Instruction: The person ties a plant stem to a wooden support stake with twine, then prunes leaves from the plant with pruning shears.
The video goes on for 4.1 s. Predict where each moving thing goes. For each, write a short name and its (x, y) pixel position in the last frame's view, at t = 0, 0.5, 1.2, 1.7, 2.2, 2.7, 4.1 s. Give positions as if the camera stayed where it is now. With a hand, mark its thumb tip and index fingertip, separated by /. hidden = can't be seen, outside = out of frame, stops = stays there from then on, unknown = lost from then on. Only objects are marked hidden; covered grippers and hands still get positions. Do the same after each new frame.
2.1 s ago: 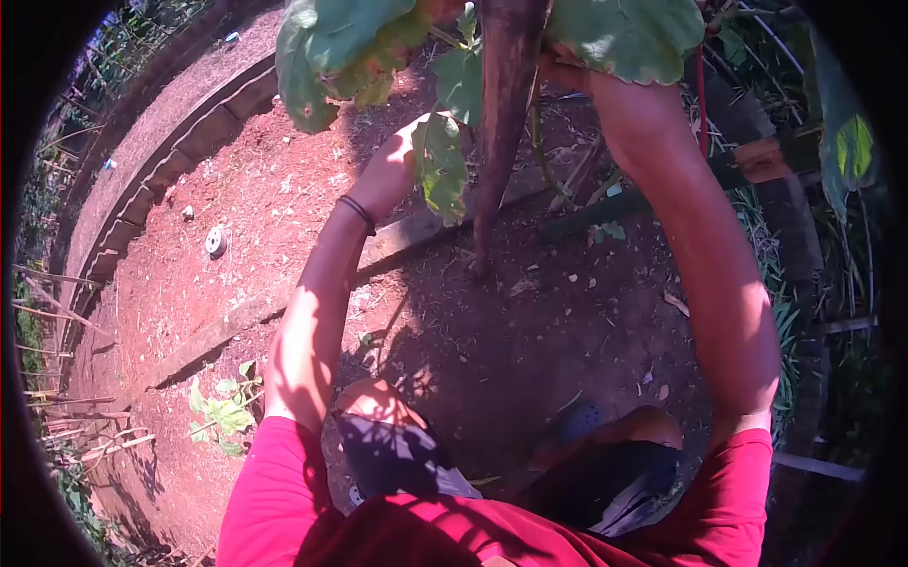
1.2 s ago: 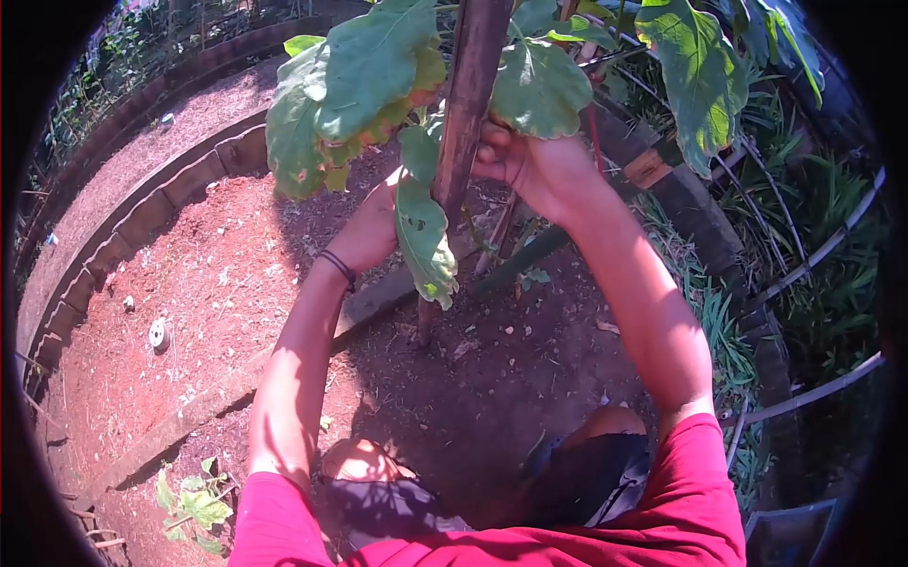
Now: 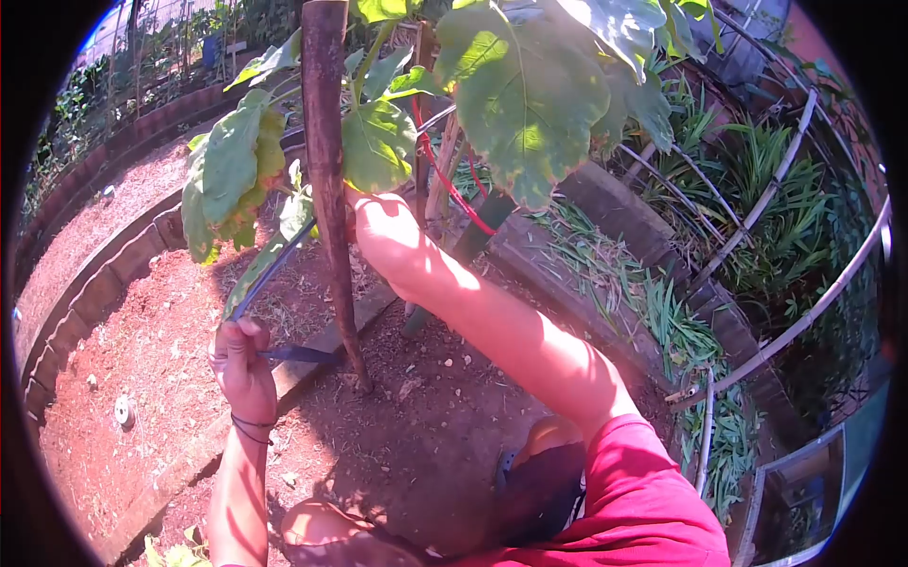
dark blue twine strip: (264, 281) (257, 306) (342, 378) (323, 265) (324, 253) (345, 250) (346, 199)
left hand: (225, 327)/(254, 335) (217, 387)/(247, 396) (360, 434)/(366, 435) (277, 253)/(304, 272) (325, 230)/(337, 259) (335, 226)/(334, 253) (326, 204)/(343, 182)
right hand: (352, 196)/(332, 193) (349, 210)/(350, 220) (331, 249)/(330, 296) (320, 271)/(323, 316) (324, 280)/(326, 321) (361, 266)/(368, 306) (336, 192)/(322, 188)

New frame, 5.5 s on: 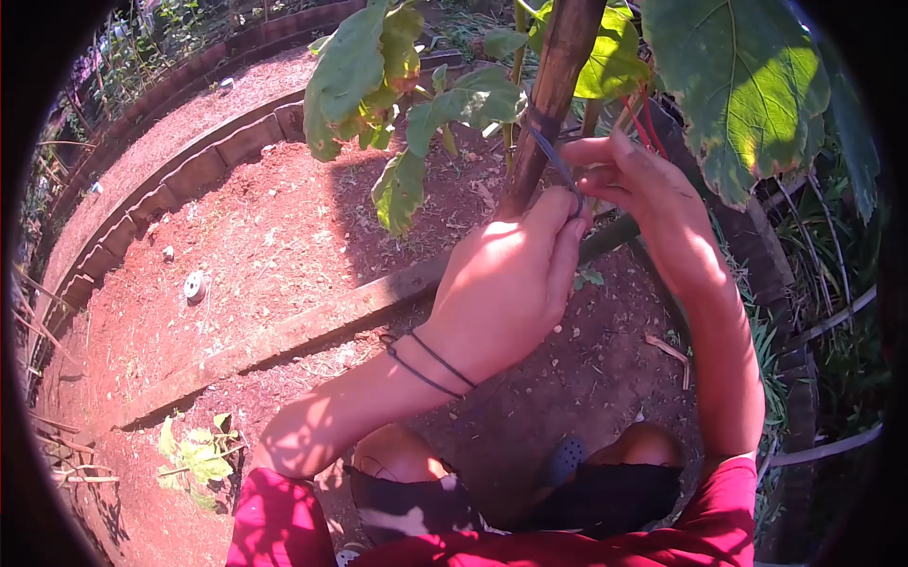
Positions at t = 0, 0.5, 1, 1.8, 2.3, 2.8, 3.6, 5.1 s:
dark blue twine strip: (556, 163) (553, 134) (560, 123) (585, 123) (624, 116) (601, 123) (516, 107) (568, 130)
left hand: (576, 229)/(569, 215) (607, 255)/(598, 244) (508, 145)/(494, 134) (581, 106)/(556, 62) (560, 95)/(543, 92) (578, 97)/(555, 104) (574, 129)/(551, 101) (568, 150)/(568, 142)
right hand: (613, 142)/(579, 149) (579, 144)/(563, 173) (591, 143)/(562, 155) (621, 153)/(603, 114) (680, 124)/(672, 138) (675, 106)/(671, 111) (364, 459)/(373, 446) (566, 187)/(599, 127)

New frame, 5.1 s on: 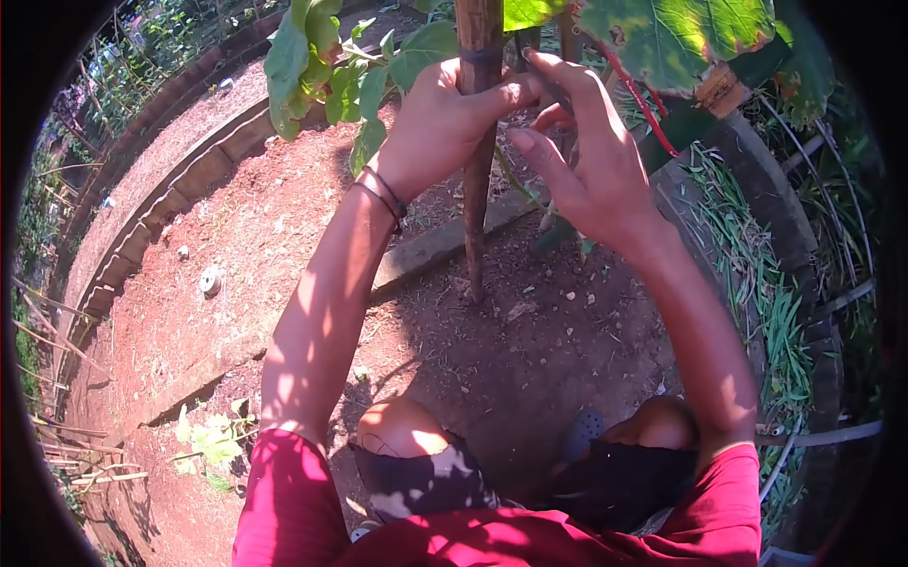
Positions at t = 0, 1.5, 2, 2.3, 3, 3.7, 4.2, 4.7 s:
dark blue twine strip: (518, 68) (509, 107) (517, 66) (502, 76) (496, 81) (391, 46) (481, 52) (503, 56)
left hand: (522, 90)/(528, 84) (524, 163)/(496, 183) (520, 167)/(496, 185) (508, 182)/(508, 172) (482, 125)/(493, 88) (409, 33)/(437, 45) (477, 28)/(526, 52) (496, 40)/(528, 67)
right hand: (522, 129)/(549, 57) (509, 85)/(517, 82) (529, 88)/(528, 87) (512, 132)/(516, 106) (488, 137)/(490, 119) (552, 76)/(557, 102) (570, 45)/(552, 55) (576, 39)/(542, 38)

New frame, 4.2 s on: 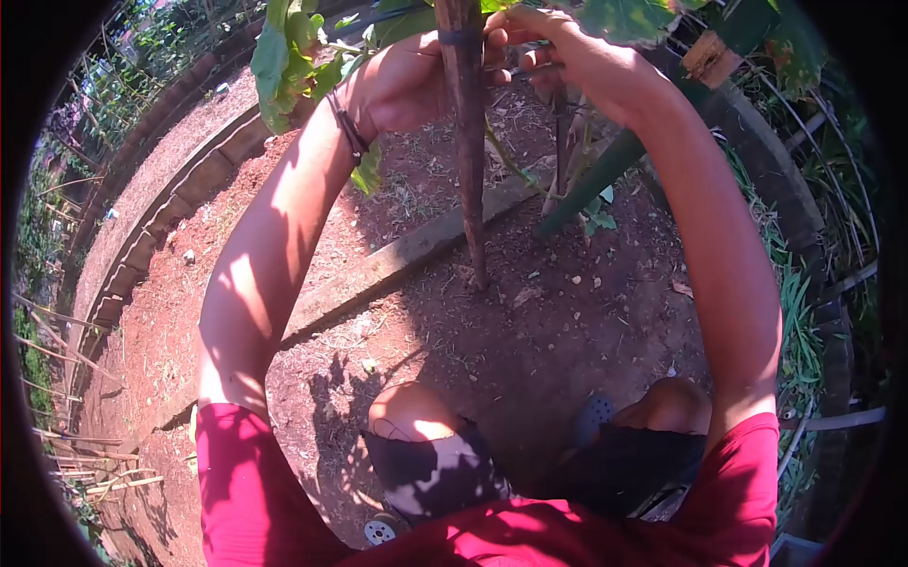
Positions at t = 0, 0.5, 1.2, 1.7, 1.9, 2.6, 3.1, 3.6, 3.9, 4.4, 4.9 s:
dark blue twine strip: (461, 37) (482, 38) (561, 50) (594, 41) (544, 32) (559, 13) (560, 21) (547, 27) (541, 27) (505, 23) (446, 48)
left hand: (453, 13)/(506, 33) (474, 23)/(509, 47) (524, 121)/(555, 86) (548, 66)/(553, 53) (543, 49)/(552, 41) (548, 51)/(547, 26) (548, 52)/(552, 24) (553, 50)/(552, 22) (554, 48)/(551, 29) (554, 31)/(581, 37) (469, 60)/outside
right hand: (551, 23)/(535, 34) (556, 16)/(522, 18) (609, 51)/(564, 49) (607, 28)/(589, 16) (588, 33)/(583, 29) outside outside (519, 20)/outside (539, 22)/outside outside/(536, 2) outside/(535, 26)

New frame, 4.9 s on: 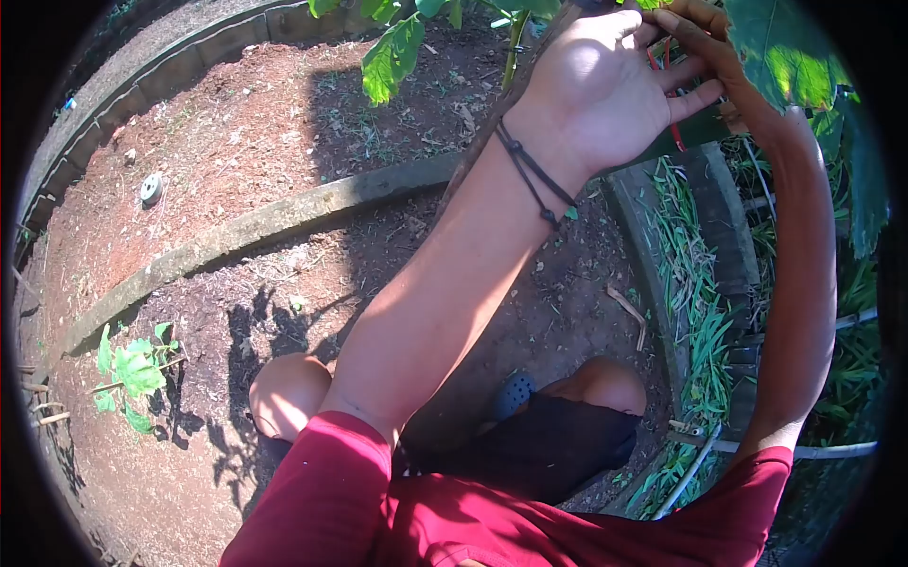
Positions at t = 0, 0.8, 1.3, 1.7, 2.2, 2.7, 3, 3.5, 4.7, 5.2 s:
dark blue twine strip: (599, 6) (608, 10) (620, 39) (633, 23) (527, 10) (497, 26) (497, 31) (500, 6) (599, 4) (603, 3)
left hand: (659, 32)/(698, 7) (656, 29)/(657, 20) (639, 65)/(647, 82) (620, 24)/(651, 61) (471, 16)/(497, 54) (432, 31)/(463, 93) (451, 16)/(459, 97) outside/(476, 53) (659, 98)/(594, 21) (659, 57)/(664, 35)
right hand: (661, 3)/(661, 32) (664, 17)/(664, 39) (660, 25)/(649, 12) (657, 16)/(656, 16) (643, 7)/(646, 31) (631, 17)/outside (538, 26)/(551, 8) (522, 13)/outside (666, 19)/(670, 17) outside

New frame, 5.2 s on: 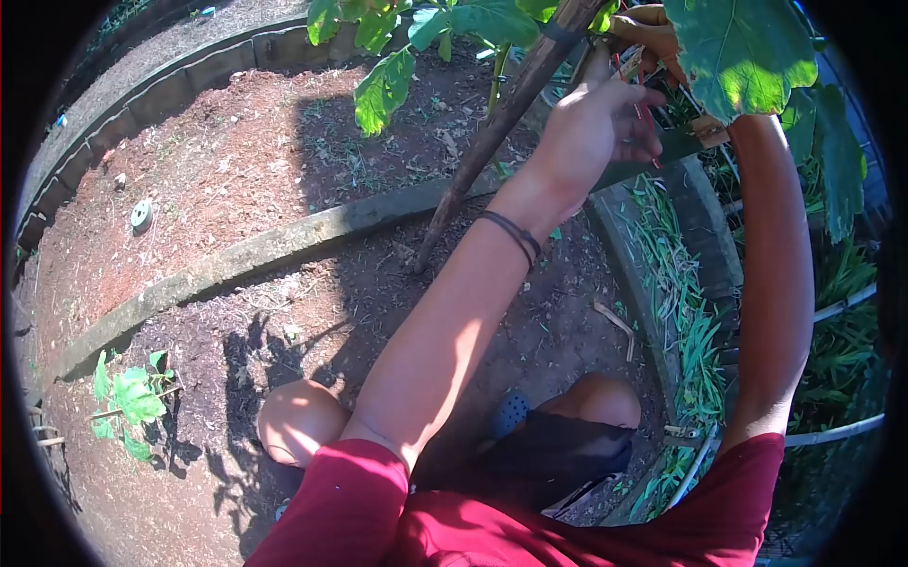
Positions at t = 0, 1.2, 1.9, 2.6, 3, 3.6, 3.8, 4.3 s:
dark blue twine strip: (582, 35) (586, 43) (589, 41) (601, 45) (588, 54) (554, 29) (538, 19) (568, 57)
left hand: (634, 88)/(639, 63) (600, 87)/(610, 60) (595, 53)/(615, 59) (592, 47)/(614, 56) (560, 60)/(612, 90) (567, 36)/(606, 52) (525, 21)/(537, 17) (570, 22)/(601, 40)
right hand: (630, 13)/(631, 13) (617, 41)/(620, 51) (614, 42)/(616, 59) (616, 43)/(614, 51) (616, 47)/(623, 58) (664, 49)/(670, 51) (662, 61)/(672, 68) (675, 144)/(688, 148)

